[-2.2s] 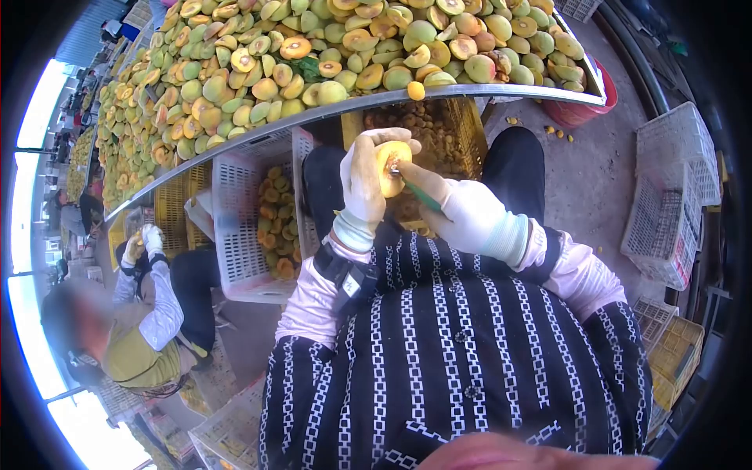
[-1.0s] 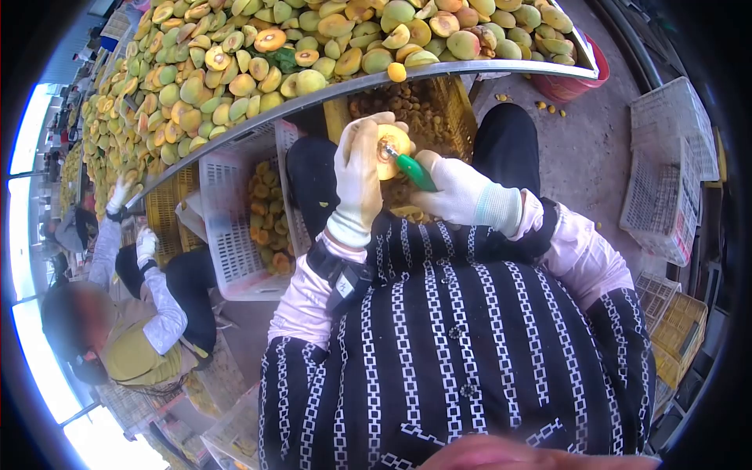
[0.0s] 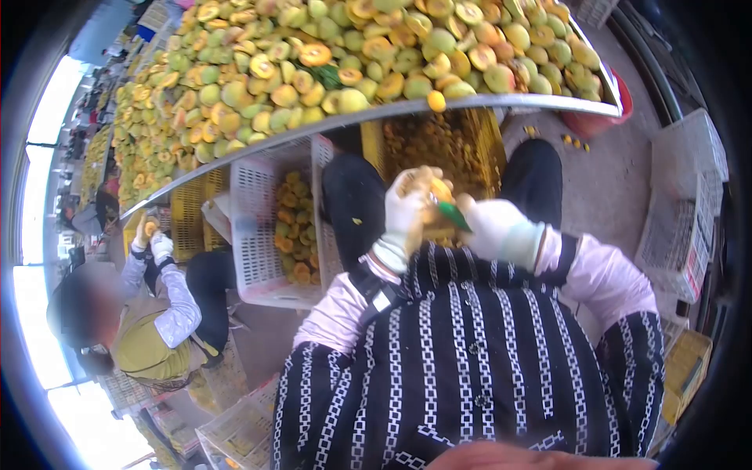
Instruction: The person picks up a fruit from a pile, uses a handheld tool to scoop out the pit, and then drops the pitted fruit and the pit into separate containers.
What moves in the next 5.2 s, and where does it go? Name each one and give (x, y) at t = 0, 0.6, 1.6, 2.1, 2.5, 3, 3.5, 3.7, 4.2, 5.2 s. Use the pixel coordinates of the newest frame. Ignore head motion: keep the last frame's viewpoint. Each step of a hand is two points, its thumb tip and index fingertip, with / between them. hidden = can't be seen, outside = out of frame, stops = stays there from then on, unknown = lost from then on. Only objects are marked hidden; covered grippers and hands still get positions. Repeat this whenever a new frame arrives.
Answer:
green-handled pitting tool: (451, 213) (445, 196) (436, 196) (431, 186) (436, 186) (469, 160) (462, 161) (489, 158) (504, 166) (470, 191)
yellow peach half: (436, 192) (412, 171) (423, 159) (420, 156) (411, 159) (413, 159) (425, 174) (424, 173) (445, 169) (422, 177)
left hand: (422, 169)/(432, 171) (406, 167)/(405, 144) (387, 144)/(406, 135) (385, 141)/(410, 138) (384, 146)/(410, 144) (388, 149)/(405, 137) (400, 163)/(416, 154) (399, 163)/(418, 157) (440, 179)/(438, 142) (450, 204)/(409, 141)
right hand: (460, 233)/(462, 211) (443, 224)/(442, 201) (427, 223)/(426, 213) (433, 208)/(437, 183) (430, 213)/(426, 205) (456, 175)/(470, 161) (469, 170)/(462, 141) (485, 168)/(483, 143) (496, 177)/(497, 150) (462, 203)/(460, 171)

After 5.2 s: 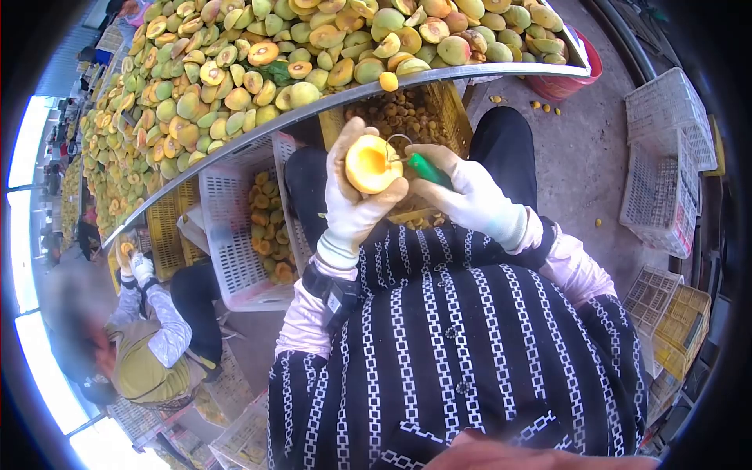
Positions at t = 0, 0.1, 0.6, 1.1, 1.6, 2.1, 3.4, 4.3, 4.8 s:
green-handled pitting tool: (428, 170) (434, 154) (433, 149) (444, 152) (397, 152) (396, 164) (412, 167) (410, 184) (395, 176)
yellow peach half: (372, 163) (372, 166) (241, 215) hidden hidden hidden hidden hidden hidden
yellow-green peach half: (304, 95) (304, 95) (304, 95) (304, 113) (304, 140) (364, 151) (386, 155) (382, 159) (378, 145)
left hand: (406, 187)/(356, 127) (405, 187)/(358, 131) (266, 202)/(223, 186) (322, 89)/(295, 80) (276, 131)/(296, 107) (323, 140)/(355, 114) (356, 130)/(386, 128) (347, 133)/(382, 127) (355, 117)/(382, 111)
right hand: (420, 185)/(415, 152) (427, 169)/(428, 137) (424, 164)/(426, 142) (441, 165)/(440, 137) (405, 173)/(387, 132) (406, 188)/(392, 143) (415, 181)/(423, 164) (408, 220)/(416, 218) (404, 207)/(402, 203)

